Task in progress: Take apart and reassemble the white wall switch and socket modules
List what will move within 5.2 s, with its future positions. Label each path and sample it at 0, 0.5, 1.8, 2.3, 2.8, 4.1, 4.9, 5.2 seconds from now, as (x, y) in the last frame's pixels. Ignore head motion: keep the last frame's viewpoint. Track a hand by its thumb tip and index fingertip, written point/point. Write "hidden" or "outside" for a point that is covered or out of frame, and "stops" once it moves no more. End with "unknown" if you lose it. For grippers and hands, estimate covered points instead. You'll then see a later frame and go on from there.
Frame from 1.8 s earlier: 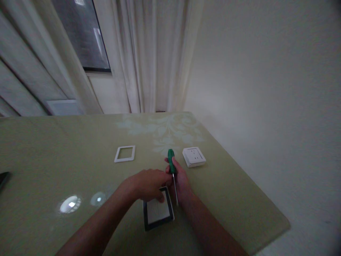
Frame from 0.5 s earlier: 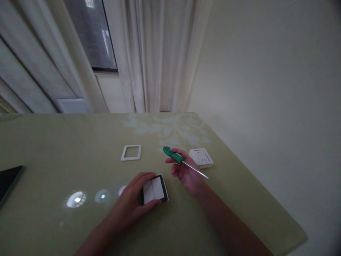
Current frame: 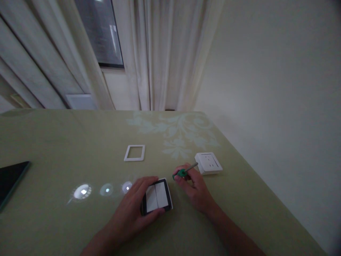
green-handled screwdriver: (185, 171) (172, 174) (169, 177) (173, 175) (173, 175) (172, 175) (173, 174) (173, 177)
wall switch module: (157, 197) (159, 197) (162, 201) stops
white switch rocker: (161, 195) (163, 194) (167, 201) (167, 197) stops
white switch rocker: (152, 198) (153, 198) (157, 196) (157, 201) (156, 204) hidden hidden (159, 205)
left hand: (159, 206)/(159, 180) (160, 210)/(162, 183) (164, 213)/(164, 185) (162, 208)/(164, 185) (160, 210)/(164, 188) (157, 216)/(162, 198) (160, 213)/(164, 198) (164, 208)/(163, 199)
right hand: (176, 175)/(175, 176) (163, 186)/(171, 180) (162, 186)/(169, 185) (164, 184)/(173, 185) (165, 183)/(172, 184) (165, 184)/(172, 185) (164, 186)/(172, 185) (167, 204)/(173, 187)

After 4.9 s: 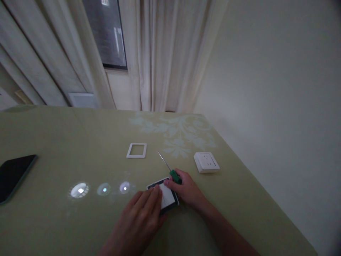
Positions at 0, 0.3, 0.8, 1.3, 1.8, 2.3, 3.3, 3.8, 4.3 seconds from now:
green-handled screwdriver: (172, 172) (173, 175) (171, 175) (171, 176) (174, 169) (178, 172) (168, 179) (172, 175) (172, 175)
wall switch module: (164, 196) (164, 196) (164, 199) (164, 203) (164, 204) (164, 204) (164, 206) (164, 203) (163, 202)
white square cover frame: (137, 151) (137, 151) (137, 151) (137, 151) (139, 155) (162, 188) (164, 206) (164, 202) (163, 201)
white switch rocker: (168, 195) (167, 193) (168, 198) (168, 200) (166, 197) (167, 198) stops
white switch rocker: hidden (158, 200) (158, 200) (159, 205) (156, 201) (157, 203) (159, 208) (160, 205) (158, 201)
left hand: (160, 207)/(164, 194) (163, 203)/(163, 194) (163, 205)/(164, 189) (163, 185)/(164, 189) (143, 161)/(143, 161) (172, 202)/(167, 203) (161, 183)/(164, 187) (164, 220)/(171, 183) (161, 219)/(169, 182)
right hand: (164, 182)/(171, 182) (167, 199)/(172, 184) (163, 187)/(173, 184) (163, 184)/(174, 186) (169, 172)/(172, 177) (166, 188)/(172, 180) (165, 183)/(167, 182) (167, 178)/(170, 181) (167, 178)/(171, 181)

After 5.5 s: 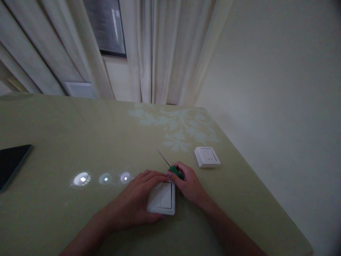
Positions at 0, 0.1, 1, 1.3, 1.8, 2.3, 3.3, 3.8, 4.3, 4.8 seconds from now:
green-handled screwdriver: (172, 169) (172, 169) (171, 169) (171, 169) (171, 169) (171, 169) (171, 169) (171, 170) (172, 167) (230, 141)
wall switch module: (161, 198) (161, 198) (162, 198) (161, 199) (162, 198) (162, 198) (162, 198) (162, 199) (162, 198) (164, 179)
white square cover frame: (161, 198) (161, 198) (162, 198) (161, 198) (162, 198) (162, 198) (162, 198) (162, 199) (162, 198) (165, 179)
white switch rocker: (166, 196) (166, 196) (166, 195) (166, 196) (166, 196) (167, 196) (167, 196) (167, 196) (166, 195) (169, 178)
white switch rocker: (157, 196) (157, 196) (156, 197) (156, 197) (157, 198) (156, 198) (157, 198) (157, 198) (156, 197) (160, 178)
left hand: (159, 215)/(171, 181) (159, 215)/(171, 181) (158, 215)/(171, 181) (158, 214)/(171, 182) (159, 213)/(171, 182) (160, 214)/(171, 182) (162, 217)/(171, 182) (161, 214)/(171, 182) (161, 213)/(171, 179) (164, 191)/(162, 163)
right hand: (169, 173)/(170, 175) (168, 173)/(170, 175) (168, 173)/(170, 174) (168, 173)/(170, 175) (168, 173)/(170, 175) (168, 174)/(169, 175) (168, 174)/(169, 175) (167, 174)/(169, 175) (168, 170)/(170, 174) (230, 143)/(232, 134)

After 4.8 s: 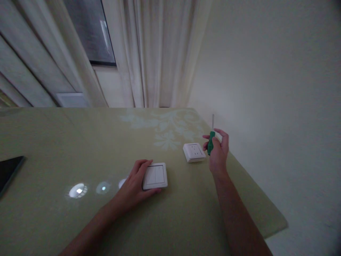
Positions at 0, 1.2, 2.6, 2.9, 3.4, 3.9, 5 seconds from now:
green-handled screwdriver: (212, 135) (204, 142) (212, 145) (212, 144) (196, 148) (189, 150) (184, 154)
wall switch module: (155, 176) (178, 151) (180, 153) (180, 153) (166, 155) (158, 157) (150, 164)
white square cover frame: (155, 176) (179, 149) (181, 151) (181, 151) (165, 153) (123, 156) (114, 171)
wall socket module: (194, 152) (198, 153) (198, 152) (198, 152) (182, 156) (177, 157) (171, 163)
white square cover frame: (194, 151) (196, 150) (199, 151) (198, 150) (182, 154) (177, 155) (172, 162)
white switch rocker: (159, 174) (182, 149) (184, 150) (184, 150) (167, 153) (162, 154) (153, 161)
white switch rocker: (151, 176) (177, 150) (178, 150) (178, 150) (162, 154) (155, 155) (146, 164)
left hand: (156, 188)/(153, 162) (181, 149)/(179, 143) (149, 190)/(142, 203) (173, 174)/(174, 163) (170, 161)/(164, 147) (130, 158)/(119, 146) (145, 164)/(145, 153)
right hand: (212, 138)/(213, 129) (204, 145)/(203, 136) (201, 142)/(208, 143) (201, 142)/(208, 142) (189, 149)/(192, 146) (188, 158)/(185, 150) (180, 160)/(179, 155)

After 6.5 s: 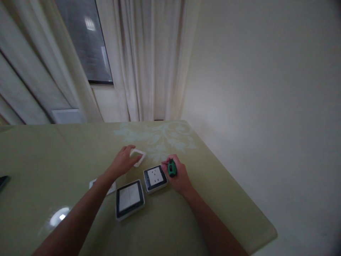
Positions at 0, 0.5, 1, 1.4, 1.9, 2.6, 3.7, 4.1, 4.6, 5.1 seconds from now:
green-handled screwdriver: (172, 164) (164, 166) (174, 180) (167, 190) (162, 195) (153, 195) (169, 200) (176, 216) (175, 223) (174, 216)
wall switch module: (130, 199) (131, 206) (134, 211) (134, 212) (135, 214) (136, 217) (142, 217) (142, 215) (128, 213) (130, 214)
white switch rocker: (134, 195) (137, 203) (139, 211) (138, 212) (139, 215) (141, 218) (145, 220) (145, 218) (117, 187) (102, 191)
white switch rocker: (125, 199) (126, 208) (128, 216) (129, 216) hidden hidden hidden hidden (124, 210) (124, 208)
left hand: (142, 154)/(137, 147) (130, 221)/(138, 189) (143, 223)/(145, 194) (142, 223)/(147, 195) (143, 224)/(148, 199) (144, 223)/(150, 202) (148, 220)/(153, 200) (147, 215)/(150, 197) (112, 177)/(119, 182) (131, 206)/(134, 181)
right hand: (163, 165)/(166, 164) (156, 177)/(156, 170) (178, 173)/(174, 178) (164, 184)/(165, 191) (153, 191)/(160, 181) (145, 193)/(155, 185) (168, 200)/(175, 198) (174, 221)/(173, 212) (172, 232)/(171, 222) (171, 225)/(171, 214)

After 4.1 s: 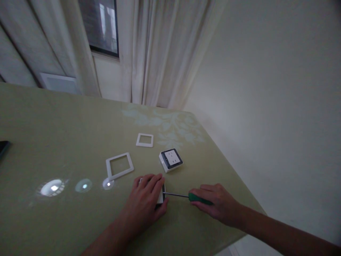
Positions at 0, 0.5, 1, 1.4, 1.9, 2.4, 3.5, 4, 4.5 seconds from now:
green-handled screwdriver: (193, 198) (186, 203) (189, 198) (194, 196) (180, 184) (184, 189) (185, 185) (190, 164) (173, 164)
wall switch module: (158, 194) (150, 192) (152, 193) (157, 191) (158, 192) (160, 194) (157, 192) (151, 185) (151, 186)
white switch rocker: (160, 197) (137, 167) (122, 170) stops
white switch rocker: hidden (146, 189) (147, 188) (153, 194) hidden hidden (99, 173) stops
left hand: (162, 195)/(165, 180) (135, 158)/(137, 163) (150, 186)/(151, 164) (161, 195)/(163, 176) (164, 193)/(166, 177) (163, 194)/(166, 179) (162, 202)/(161, 169) (158, 197)/(155, 168) (157, 199)/(155, 170)
right hand: (193, 202)/(188, 194) (185, 210)/(181, 202) (188, 205)/(184, 196) (196, 201)/(191, 191) (184, 186)/(189, 183) (183, 195)/(180, 189) (186, 188)/(186, 183) (184, 155)/(189, 153) (165, 164)/(169, 158)

